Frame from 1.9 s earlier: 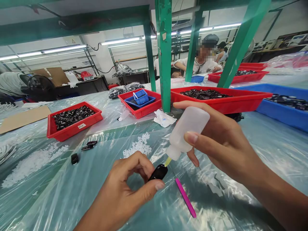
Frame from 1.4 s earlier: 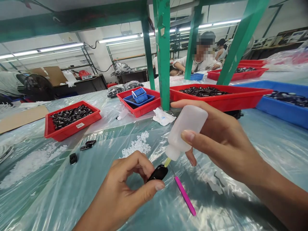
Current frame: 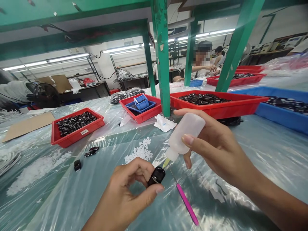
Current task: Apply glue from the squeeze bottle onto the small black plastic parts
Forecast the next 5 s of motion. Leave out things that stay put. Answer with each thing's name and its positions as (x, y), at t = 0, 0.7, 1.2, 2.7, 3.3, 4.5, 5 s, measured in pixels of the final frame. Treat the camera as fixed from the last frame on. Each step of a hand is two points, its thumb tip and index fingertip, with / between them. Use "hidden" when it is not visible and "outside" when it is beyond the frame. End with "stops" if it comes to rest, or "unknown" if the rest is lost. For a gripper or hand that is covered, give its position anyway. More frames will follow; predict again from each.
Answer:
squeeze bottle with yellow nozzle: (186, 135) (185, 134) (186, 135) (187, 135) (190, 130) (157, 156) (157, 156)
small black plastic part: (157, 176) (157, 172) (157, 173) (154, 171) (153, 169) (132, 148) (128, 144)
left hand: (161, 182)/(154, 182) (152, 170)/(164, 178) (152, 170)/(164, 179) (150, 168)/(156, 183) (150, 166)/(155, 180) (131, 143)/(136, 156) (125, 141)/(134, 150)
right hand: (178, 136)/(174, 113) (175, 138)/(173, 110) (175, 138)/(173, 110) (176, 135)/(178, 123) (183, 128)/(181, 117) (168, 150)/(163, 140) unknown

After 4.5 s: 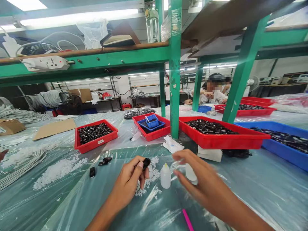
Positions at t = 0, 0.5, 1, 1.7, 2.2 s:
small black plastic part: (146, 164) (144, 159) (147, 161) (141, 159) (146, 163)
left hand: (147, 159)/(147, 171) (143, 156)/(147, 166) (145, 159)/(150, 168) (140, 158)/(144, 164) (149, 166)/(149, 166)

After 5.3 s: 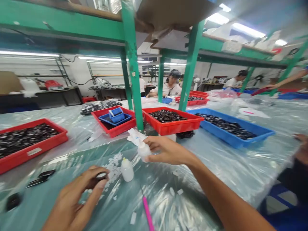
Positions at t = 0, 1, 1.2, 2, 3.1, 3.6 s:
squeeze bottle with white nozzle: (144, 151) (133, 177) (134, 179) (135, 182) (136, 184) (137, 185)
small black plastic part: (100, 177) (107, 177) stops
left hand: (104, 180)/(106, 175) (104, 176)/(115, 170) stops
right hand: (143, 161)/(140, 150) (131, 182)/(122, 173) (132, 185)/(122, 178) (134, 188)/(123, 180) (139, 188)/(124, 186) (138, 187)/(125, 187)

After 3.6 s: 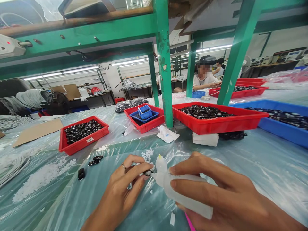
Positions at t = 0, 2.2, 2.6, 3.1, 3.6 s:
squeeze bottle with white nozzle: (185, 191) (188, 198) (192, 134) (181, 149) (184, 154)
right hand: (186, 193)/(173, 190) (187, 197)/(176, 187) (185, 135)/(185, 128) (179, 154)/(180, 146) (211, 165)/(208, 162)

